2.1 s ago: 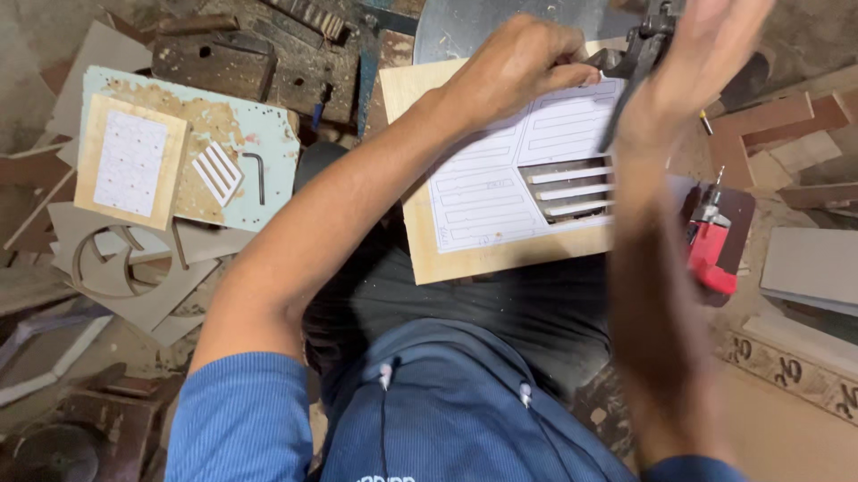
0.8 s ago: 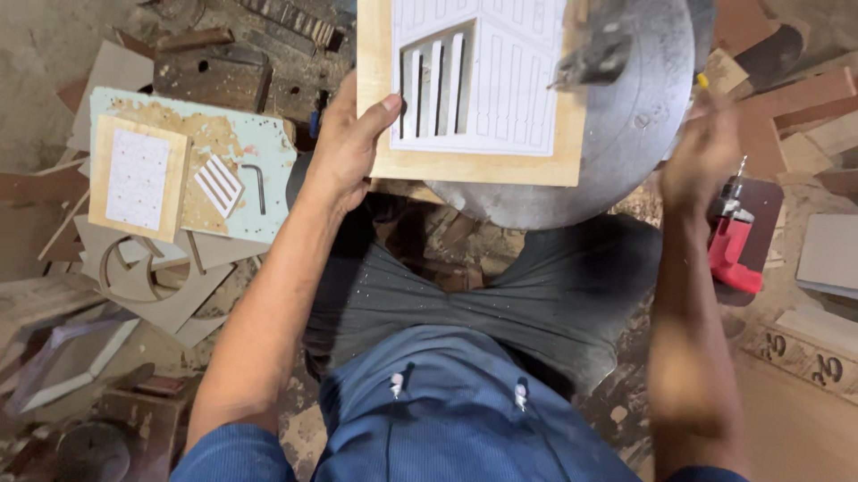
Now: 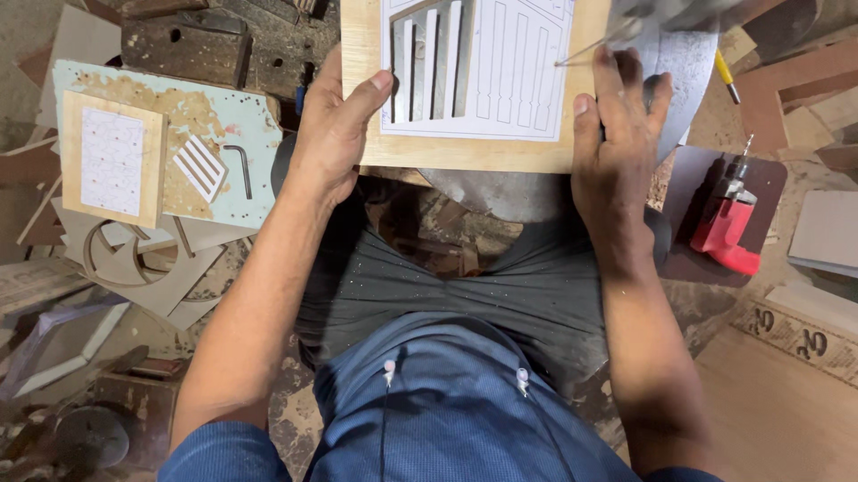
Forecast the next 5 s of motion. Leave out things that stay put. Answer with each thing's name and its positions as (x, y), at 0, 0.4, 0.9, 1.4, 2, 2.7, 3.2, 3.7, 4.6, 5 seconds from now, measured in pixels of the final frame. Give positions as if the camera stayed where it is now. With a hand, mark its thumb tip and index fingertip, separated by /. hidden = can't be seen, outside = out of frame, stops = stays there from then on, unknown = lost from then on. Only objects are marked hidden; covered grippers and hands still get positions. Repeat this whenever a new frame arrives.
wooden board with paper template and cut slots: (472, 60) (474, 63) (471, 65) (466, 61) (464, 58) (473, 24) (428, 71) (398, 142) (321, 165) (305, 158)
short broken saw blade: hidden hidden hidden hidden hidden (570, 74) (533, 147) (495, 168) (377, 237) (358, 233)
left hand: (387, 77)/(384, 41) (385, 73)/(382, 33) (382, 70)/(380, 30) (379, 69)/(374, 28) (378, 63)/(372, 23) (372, 50)/(367, 39) (319, 135)/(322, 120) (298, 184)/(326, 181) (295, 184)/(348, 186) (286, 181)/(336, 195)
right hand: (585, 102)/(594, 69) (583, 99)/(592, 70) (572, 113)/(593, 69) (572, 105)/(589, 67) (576, 92)/(593, 46) (632, 94)/(646, 59) (572, 171)/(586, 144) (525, 250)/(519, 227) (413, 272)/(421, 233) (400, 247)/(405, 220)

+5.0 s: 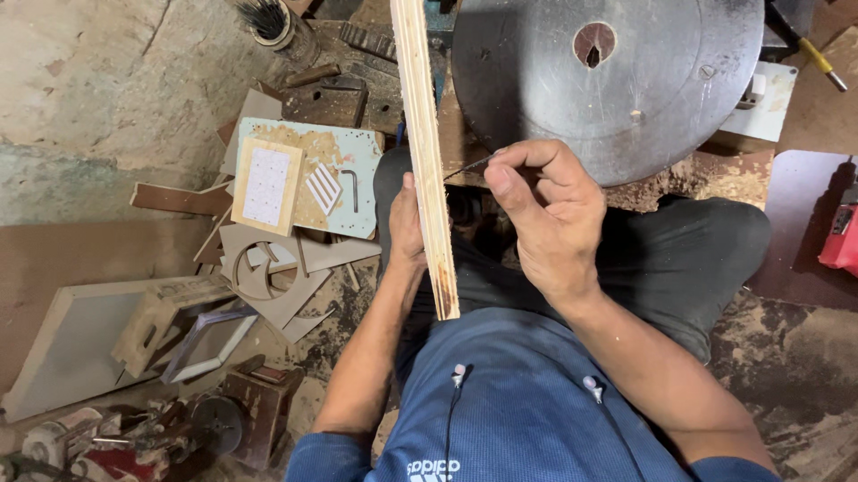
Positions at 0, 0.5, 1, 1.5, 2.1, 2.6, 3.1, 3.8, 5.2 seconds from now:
wooden board with paper template and cut slots: (424, 147) (484, 115) (496, 87) (490, 106) outside outside outside outside (596, 20)
small metal blade clamp: hidden hidden hidden hidden hidden hidden hidden (510, 268) (440, 211)
left hand: (403, 177)/(440, 192) (398, 166)/(424, 156) (409, 162)/(429, 158) (397, 171)/(419, 170) outside (459, 83)/(454, 82) (439, 156)/(437, 153) (552, 68)/(559, 17) (437, 206)/(442, 195)
right hand: (498, 177)/(503, 160) (579, 135)/(567, 143) (609, 137)/(592, 134) (677, 100)/(650, 113) (642, 198)/(646, 189) (549, 193)/(550, 195) (541, 213)/(540, 214) (498, 278)/(499, 275) (448, 235)/(435, 221)

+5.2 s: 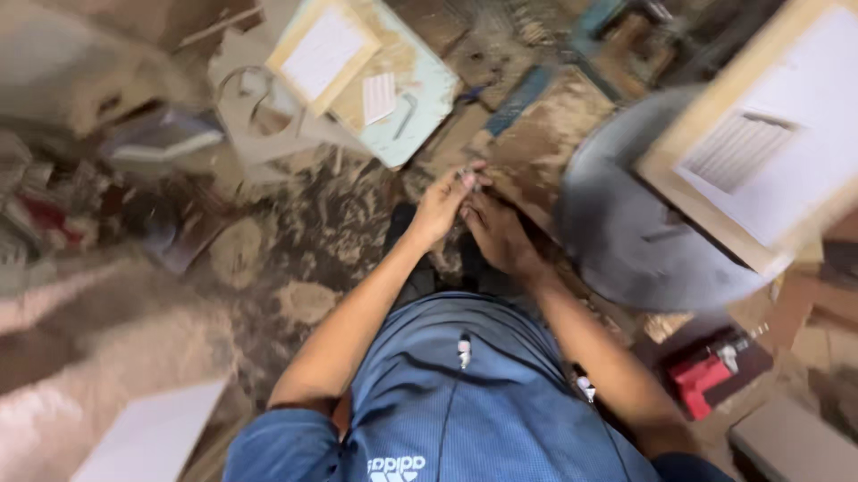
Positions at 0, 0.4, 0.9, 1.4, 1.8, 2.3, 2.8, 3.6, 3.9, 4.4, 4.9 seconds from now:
black hex key: (406, 114) (406, 114) (384, 52) (360, 86) (403, 212) (359, 197) (642, 172) (621, 145) stops
small metal blade clamp: (468, 178) (359, 148) (296, 86) (324, 102) (317, 197) (255, 206) (410, 119) (346, 135) (307, 151) (310, 162) (315, 146)
left hand: (467, 172)/(476, 162) (349, 145)/(351, 141) (304, 89)/(316, 83) (342, 118)/(349, 81) (353, 229)/(345, 139) (336, 245)/(393, 152) (413, 131)/(424, 143) (346, 135)/(360, 144) (313, 154)/(324, 164) (312, 161)/(325, 173) (316, 147)/(329, 154)
right hand: (462, 207)/(458, 185) (404, 109)/(420, 127) (388, 55)/(400, 42) (404, 88)/(387, 114) (418, 147)/(396, 178) (385, 219)/(379, 207) (628, 184)/(643, 168) outside outside outside outside

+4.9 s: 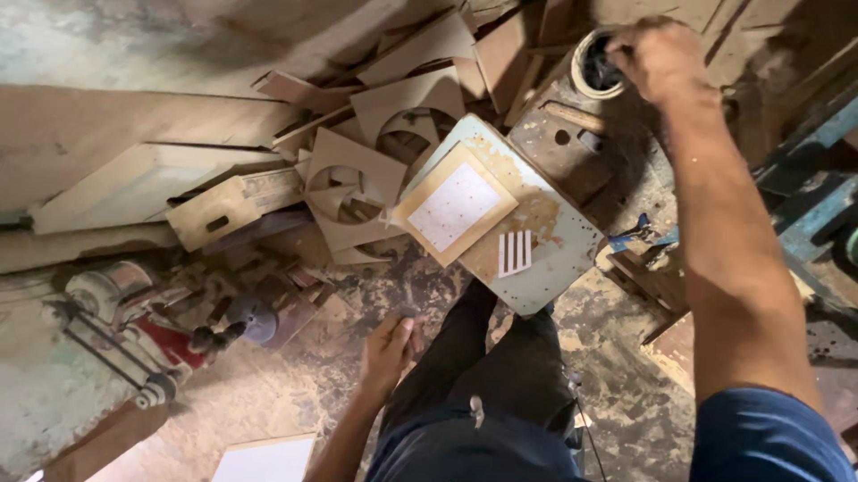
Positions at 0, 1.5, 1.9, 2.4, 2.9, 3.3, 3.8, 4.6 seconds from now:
small metal blade clamp: (406, 316) outside outside outside outside outside (485, 461) (483, 434)
bunch of thin saw blades: (610, 56) outside hidden outside outside outside (555, 472) (541, 424)
left hand: (408, 320)/(421, 327) outside outside outside outside outside outside/(551, 465) (514, 454)/(536, 434)

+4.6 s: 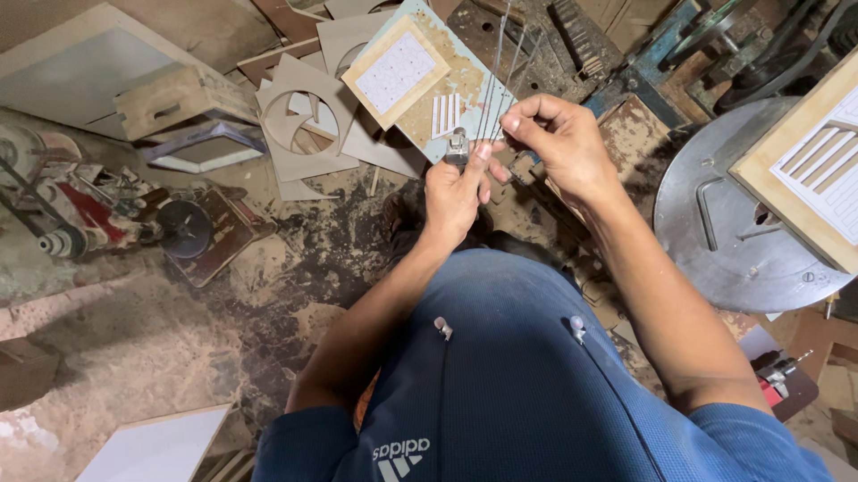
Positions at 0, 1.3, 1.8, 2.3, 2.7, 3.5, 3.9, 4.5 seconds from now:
small metal blade clamp: (457, 147) (427, 144) (450, 98) (463, 79) (476, 65) (495, 44) (478, 96) (387, 197)
bunch of thin saw blades: (501, 83) (513, 83) (486, 45) (509, 37) (543, 15) outside (541, 38) outside
left hand: (483, 148)/(499, 148) (448, 133)/(470, 131) (474, 92)/(486, 93) (493, 73)/(509, 83) (506, 67)/(518, 79) (522, 53)/(524, 81) (488, 94)/(487, 94) (402, 178)/(409, 186)
right hand: (508, 123)/(504, 122) (505, 102)/(508, 99) (516, 71)/(518, 67) (521, 66)/(524, 59) (538, 53)/(559, 17) (544, 34)/(537, 39) (511, 62)/(510, 55) outside

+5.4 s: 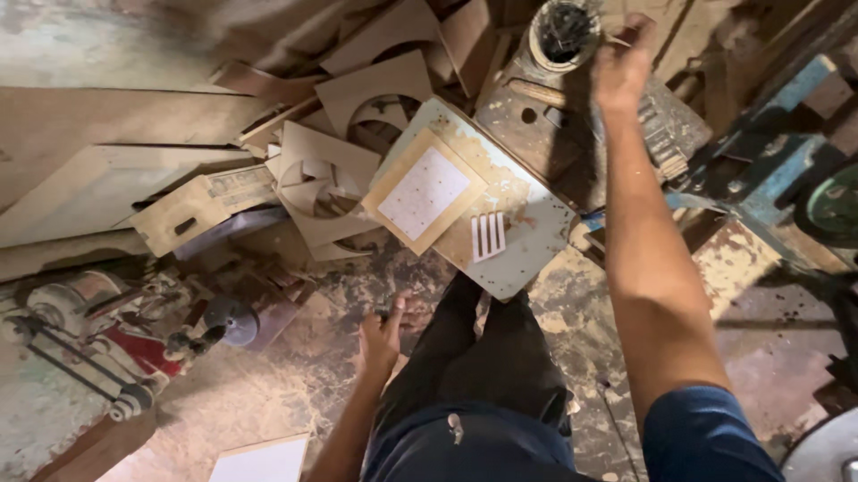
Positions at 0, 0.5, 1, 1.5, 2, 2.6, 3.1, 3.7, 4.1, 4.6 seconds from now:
small metal blade clamp: (383, 316) (378, 317) (402, 256) (557, 377) outside outside outside outside outside outside
bunch of thin saw blades: (606, 37) (556, 31) (662, 46) (670, 367) outside outside outside outside outside outside
left hand: (399, 297)/(410, 290) (397, 302)/(407, 294) (426, 256)/(440, 242) (600, 415)/(628, 397) outside/(578, 479) outside outside outside outside outside
right hand: (596, 38)/(616, 0) (573, 35)/(575, 28) (716, 36)/(709, 37) (764, 332)/(742, 318) outside outside outside outside outside outside

